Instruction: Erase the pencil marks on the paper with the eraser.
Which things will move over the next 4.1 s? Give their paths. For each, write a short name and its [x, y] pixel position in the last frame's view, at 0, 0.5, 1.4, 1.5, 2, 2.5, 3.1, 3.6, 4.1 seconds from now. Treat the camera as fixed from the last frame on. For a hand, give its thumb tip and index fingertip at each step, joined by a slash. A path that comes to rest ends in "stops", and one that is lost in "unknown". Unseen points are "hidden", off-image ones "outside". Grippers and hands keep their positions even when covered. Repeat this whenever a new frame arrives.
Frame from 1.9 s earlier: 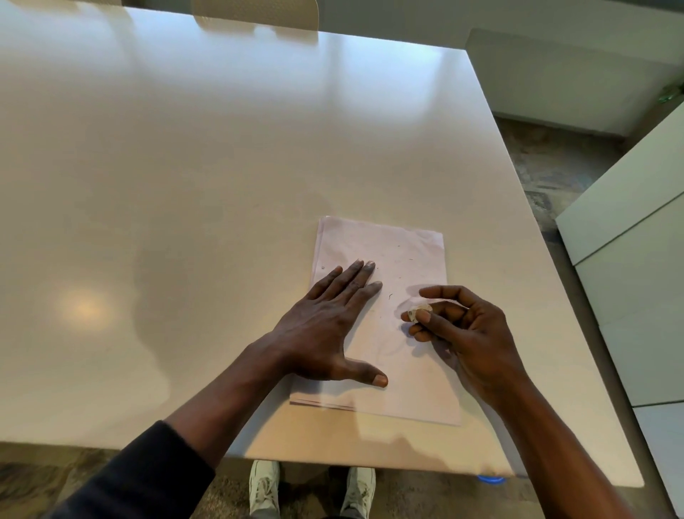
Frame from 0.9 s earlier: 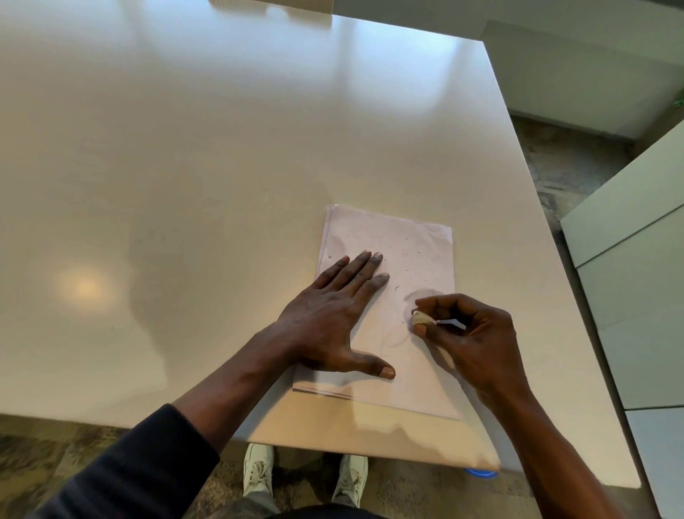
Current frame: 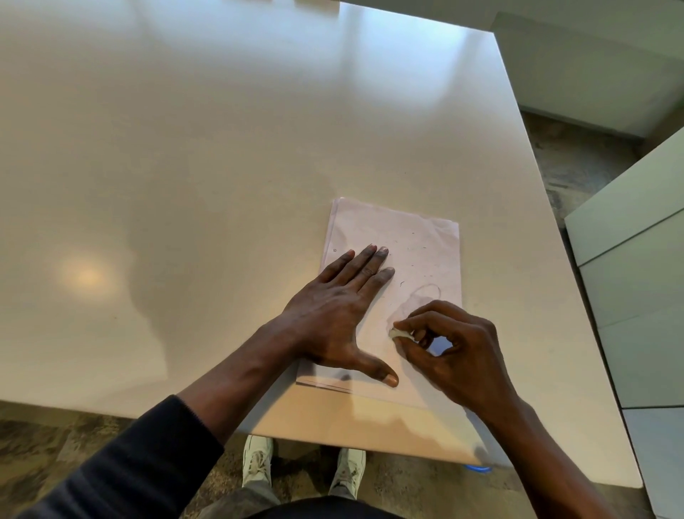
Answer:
small white eraser: [401, 335] [403, 320] [413, 328] [404, 339] [414, 319] [416, 296] [405, 309] [404, 298] [422, 282]
right hand: [397, 340]/[400, 324] [402, 327]/[407, 313] [411, 333]/[419, 325] [404, 347]/[410, 337] [414, 325]/[421, 317] [416, 298]/[422, 295] [406, 313]/[412, 308] [404, 300]/[411, 297] [421, 284]/[427, 283]

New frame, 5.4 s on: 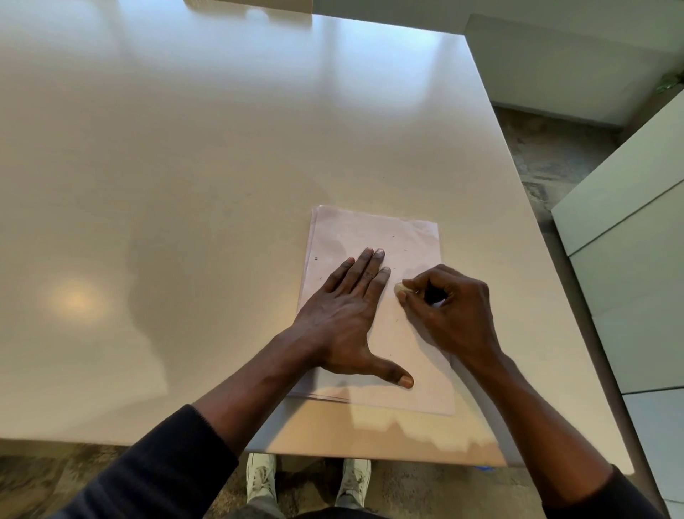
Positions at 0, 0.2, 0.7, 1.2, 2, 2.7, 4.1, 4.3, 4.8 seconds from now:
small white eraser: [402, 289] [413, 284] [402, 316] [403, 337] [403, 348] [408, 343] [422, 293] [423, 287] [423, 287]
right hand: [402, 291]/[408, 287] [412, 286]/[419, 282] [403, 322]/[409, 317] [405, 341]/[409, 332] [406, 353]/[410, 346] [410, 349]/[413, 342] [423, 297]/[428, 292] [423, 290]/[427, 285] [423, 290]/[428, 285]

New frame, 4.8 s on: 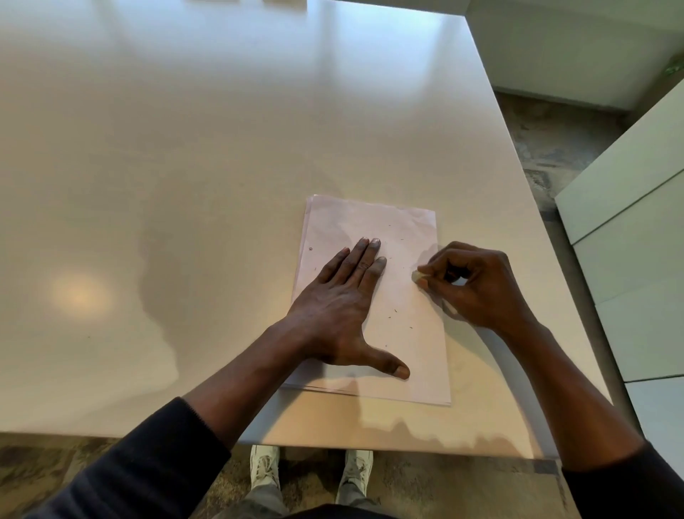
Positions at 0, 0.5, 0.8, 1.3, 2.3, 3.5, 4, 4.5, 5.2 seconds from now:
small white eraser: [419, 276] [412, 285] [418, 268] [417, 267] [402, 232] [349, 227] [356, 221] [389, 227] [400, 280]
left hand: [407, 366]/[382, 248] [408, 365]/[381, 246] [407, 364]/[382, 245] [365, 344]/[342, 233] [364, 343]/[340, 233] [362, 342]/[338, 234] [361, 342]/[339, 235] [363, 343]/[340, 236] [360, 357]/[331, 244]
right hand: [419, 280]/[424, 275] [413, 288]/[417, 281] [416, 270]/[423, 265] [417, 270]/[423, 267] [401, 235]/[408, 229] [350, 229]/[349, 222] [356, 221]/[357, 213] [389, 228]/[392, 217] [400, 284]/[399, 273]

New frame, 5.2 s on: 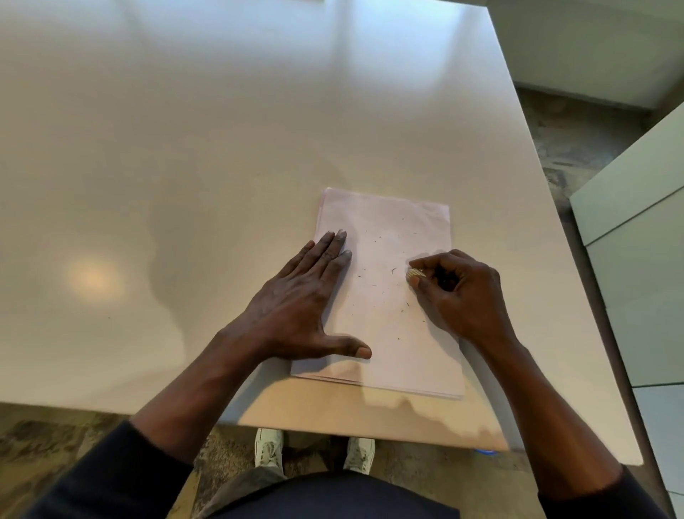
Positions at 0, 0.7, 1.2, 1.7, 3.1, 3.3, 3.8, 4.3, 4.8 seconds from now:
small white eraser: [414, 274] [383, 308] [395, 307] [427, 326] [422, 342] [418, 347] [427, 327] [420, 217] [384, 163]
left hand: [373, 348]/[347, 236] [366, 363]/[342, 246] [366, 362]/[342, 246] [367, 362]/[342, 247] [367, 363]/[341, 246] [368, 363]/[342, 247] [370, 363]/[343, 245] [374, 365]/[346, 243] [375, 365]/[350, 241]
right hand: [414, 278]/[413, 267] [383, 312]/[389, 305] [396, 311]/[402, 303] [431, 329]/[435, 321] [424, 348]/[429, 339] [421, 352]/[426, 344] [427, 333]/[434, 327] [419, 218]/[427, 216] [380, 162]/[392, 163]

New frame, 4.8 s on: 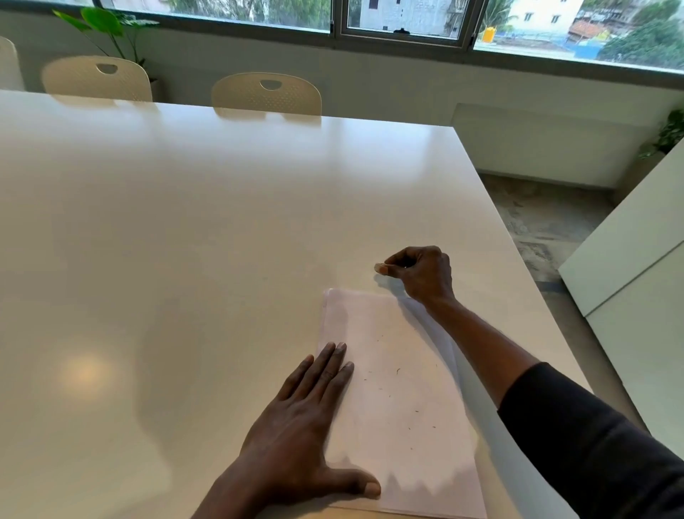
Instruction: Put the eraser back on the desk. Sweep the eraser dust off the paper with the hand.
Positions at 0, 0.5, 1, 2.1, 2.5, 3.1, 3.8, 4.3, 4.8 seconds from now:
left hand: [387, 488]/[353, 348] [385, 486]/[353, 349] [384, 492]/[355, 351] [326, 428]/[332, 317] stops
right hand: [376, 265]/[387, 265] [369, 274]/[381, 275] [364, 294]/[379, 280] [339, 377]/[342, 337] [329, 413]/[354, 346] [331, 417]/[361, 339] [298, 503]/[326, 391] [299, 486]/[325, 380] [311, 433]/[346, 348]

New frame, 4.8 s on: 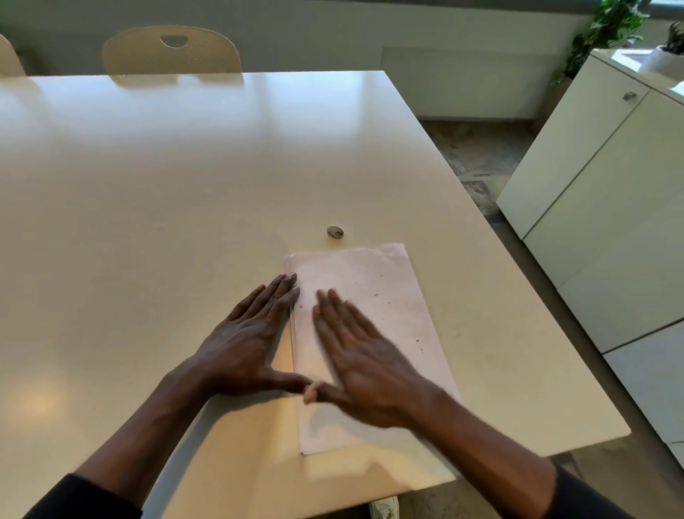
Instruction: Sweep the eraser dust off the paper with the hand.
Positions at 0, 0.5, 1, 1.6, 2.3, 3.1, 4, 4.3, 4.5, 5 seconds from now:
right hand: [301, 390]/[318, 305] [295, 350]/[324, 282] [308, 303]/[352, 258] [308, 286]/[371, 255] [293, 304]/[346, 262] [329, 331]/[363, 276] [355, 439]/[343, 333] [365, 383]/[368, 291] [363, 472]/[336, 359] [391, 459]/[364, 347]

